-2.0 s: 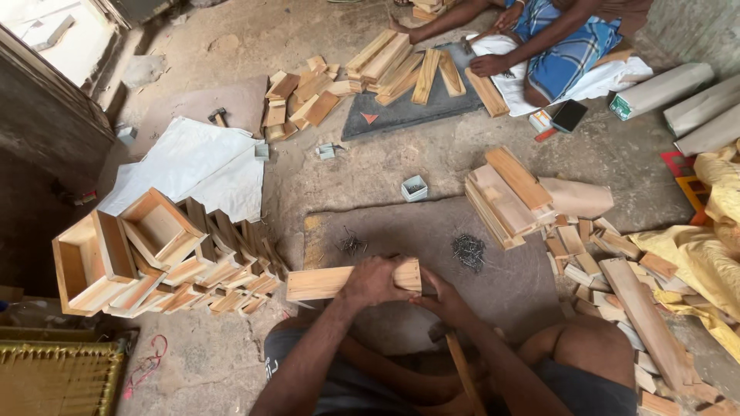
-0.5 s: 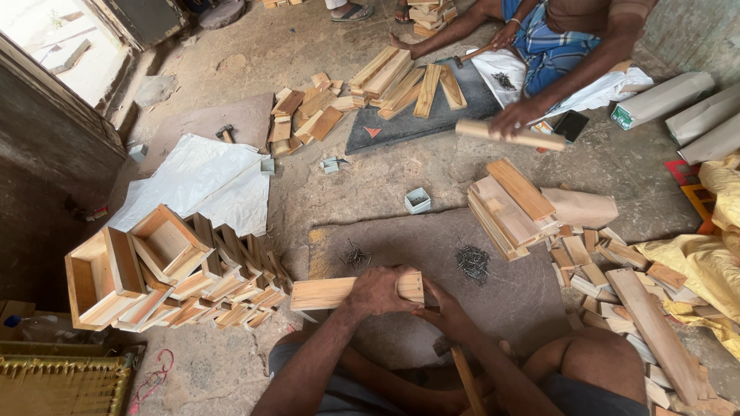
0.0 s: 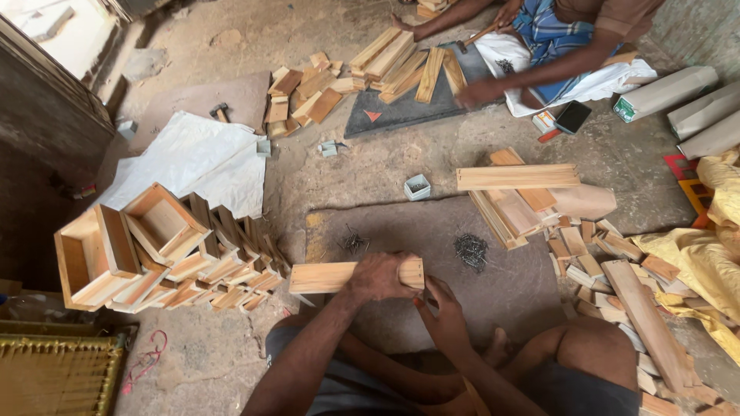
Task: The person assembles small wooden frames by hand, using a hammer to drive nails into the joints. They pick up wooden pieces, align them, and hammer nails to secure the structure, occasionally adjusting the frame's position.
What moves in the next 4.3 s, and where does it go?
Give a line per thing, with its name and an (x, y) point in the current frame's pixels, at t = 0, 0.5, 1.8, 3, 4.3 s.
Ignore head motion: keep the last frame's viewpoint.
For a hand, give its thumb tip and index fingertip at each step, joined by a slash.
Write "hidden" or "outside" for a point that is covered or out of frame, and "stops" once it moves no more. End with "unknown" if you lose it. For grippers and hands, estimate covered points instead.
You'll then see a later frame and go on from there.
right hand: (415, 298)/(422, 273) (419, 296)/(426, 277) (414, 300)/(424, 262) (416, 307)/(434, 270) (436, 301)/(438, 284)

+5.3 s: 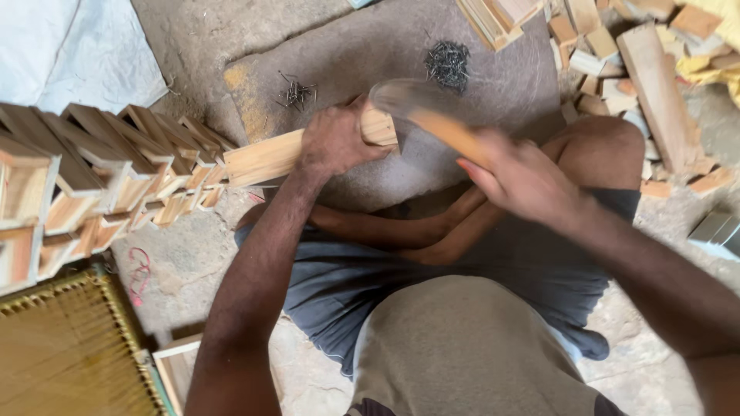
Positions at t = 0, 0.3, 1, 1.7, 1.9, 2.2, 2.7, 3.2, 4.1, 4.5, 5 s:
wooden-handled hammer: (439, 127) (593, 131) (448, 114) (451, 220) (463, 210) (463, 210) (463, 210) (463, 210) (446, 201) (442, 197) (451, 190)
wooden frame: (308, 149) (303, 131) (292, 135) (340, 163) (348, 152) (323, 150) (317, 153) (317, 153) (317, 153) (333, 147) (329, 150)
long wooden plank: (656, 98) (656, 98) (656, 98) (656, 98) (656, 98) (672, 81) outside (338, 150) (279, 124) (301, 134) (307, 133)
left hand: (389, 146)/(373, 103) (391, 143)/(369, 75) (383, 140)/(352, 53) (289, 192)/(274, 168) (292, 186)/(280, 165) (290, 172)/(283, 155) (247, 145)/(232, 138) (303, 120)/(319, 106) (381, 113)/(357, 53) (385, 124)/(361, 74) (383, 122)/(362, 78)
right hand: (459, 160)/(469, 133) (540, 171)/(534, 120) (493, 157)/(507, 141) (439, 214)/(449, 206) (476, 179)/(481, 155) (675, 92)/outside outside/(690, 132) (398, 219)/(390, 192) (437, 189)/(441, 173) (422, 202)/(429, 176) (447, 204)/(455, 175)

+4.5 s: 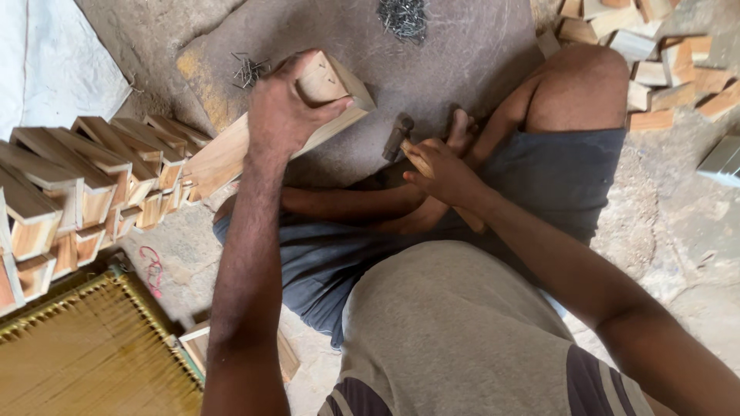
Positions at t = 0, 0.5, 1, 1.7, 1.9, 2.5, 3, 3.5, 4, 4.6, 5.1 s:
wooden-handled hammer: (425, 168) (432, 160) (399, 84) (444, 72) (437, 26) (443, 97) (403, 46) (446, 136) stops
wooden frame: (306, 133) (302, 138) (293, 134) (291, 133) (291, 132) (287, 122) (285, 131) (291, 124) (293, 120) (287, 130) (287, 130)
long wooden plank: (260, 129) (271, 125) (261, 125) (266, 118) (265, 122) (262, 115) (264, 124) (255, 118) (253, 119) (269, 116) (269, 116)
small metal nail: hidden hidden hidden hidden hidden hidden hidden hidden hidden (397, 135) (321, 86)
left hand: (349, 103)/(315, 54) (346, 102)/(315, 58) (352, 102)/(318, 63) (358, 95)/(318, 62) (358, 90)/(321, 46) (358, 87)/(316, 28) (356, 98)/(306, 8) (333, 92)/(321, 47) (299, 78)/(288, 37) (391, 144)/(392, 127) (315, 103)/(314, 91)
right hand: (406, 175)/(411, 147) (429, 176)/(435, 143) (441, 123)/(434, 76) (427, 110)/(431, 72) (464, 66)/(463, 27) (447, 140)/(451, 135) (430, 97)/(446, 81) (418, 83)/(427, 45) (408, 30)/(406, 14) (406, 126)/(405, 119) (435, 160)/(451, 127)

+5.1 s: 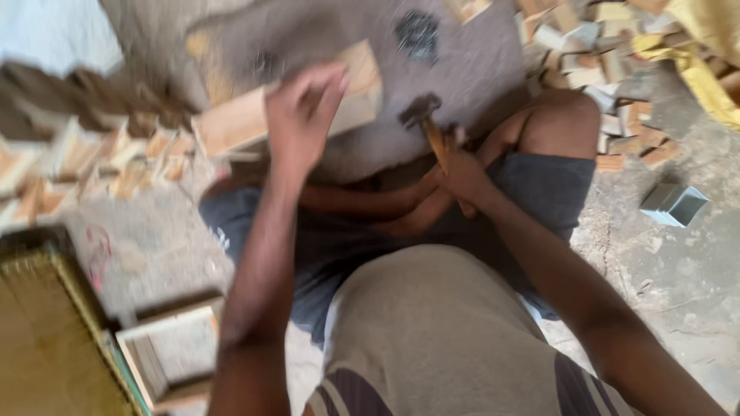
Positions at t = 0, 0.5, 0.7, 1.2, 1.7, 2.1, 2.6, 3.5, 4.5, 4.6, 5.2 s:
wooden-handled hammer: (437, 144) (460, 113) (449, 109) (600, 126) (431, 84) (442, 152) (432, 131) (443, 137) (441, 145) stops
wooden frame: (295, 116) (286, 119) (286, 120) (290, 116) (292, 113) (292, 129) (279, 114) (296, 122) (270, 122) (272, 138) (273, 133)
long wooden plank: (283, 102) (275, 101) (274, 103) (283, 100) (285, 101) (282, 118) (263, 102) (282, 109) (257, 111) (257, 129) (258, 125)
small metal nail: (345, 76) (361, 77) (359, 79) hidden hidden hidden hidden hidden hidden hidden hidden
left hand: (336, 91)/(338, 80) (359, 80)/(361, 77) (359, 78)/(357, 78) (372, 95)/(329, 21) (375, 93)/(330, 5) (327, 61)/(322, 45) (189, 155)/(188, 136) (226, 156)/(221, 173) (284, 168)/(214, 121) (289, 167)/(197, 119) (313, 172)/(249, 104)
right hand: (428, 169)/(446, 141) (457, 168)/(465, 151) (455, 164)/(463, 137) (468, 168)/(473, 129) (454, 134)/(463, 123) (440, 171)/(445, 177) (434, 157)/(442, 162) (438, 167)/(442, 162) (438, 169)/(442, 167) stops

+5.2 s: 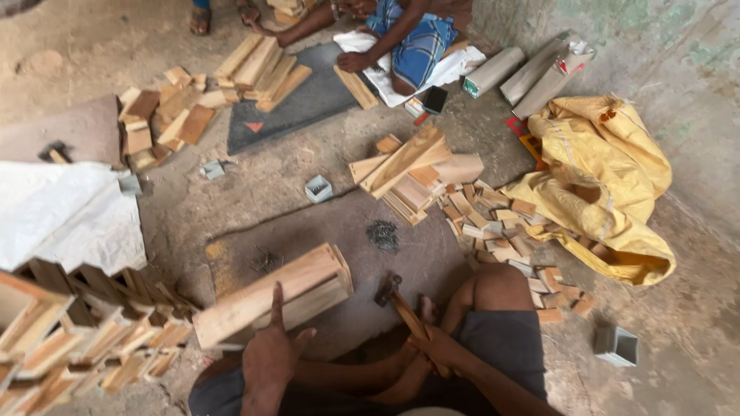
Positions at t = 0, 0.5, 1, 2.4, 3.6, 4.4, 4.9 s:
wooden-handled hammer: (408, 318) (405, 310) (387, 287) (357, 290) (408, 262) (384, 348) (384, 348)
wooden frame: (277, 303) (268, 292) (265, 309) (262, 312) (270, 301) (289, 303) (379, 260)
long wooden plank: (267, 296) (259, 286) (251, 307) (246, 310) (267, 295) (276, 286) (373, 184)
left hand: (313, 331)/(270, 278) (342, 267)/(318, 224) (328, 298)/(307, 262) (326, 296)/(304, 275) (290, 299)/(277, 270) (305, 290)/(283, 259) (324, 347)/(265, 298)
right hand: (408, 334)/(412, 335) (407, 332)/(406, 327) (393, 327)/(389, 321) (398, 317)/(401, 305) (423, 301)/(427, 287) (389, 320)/(398, 290) (412, 277)/(418, 246)

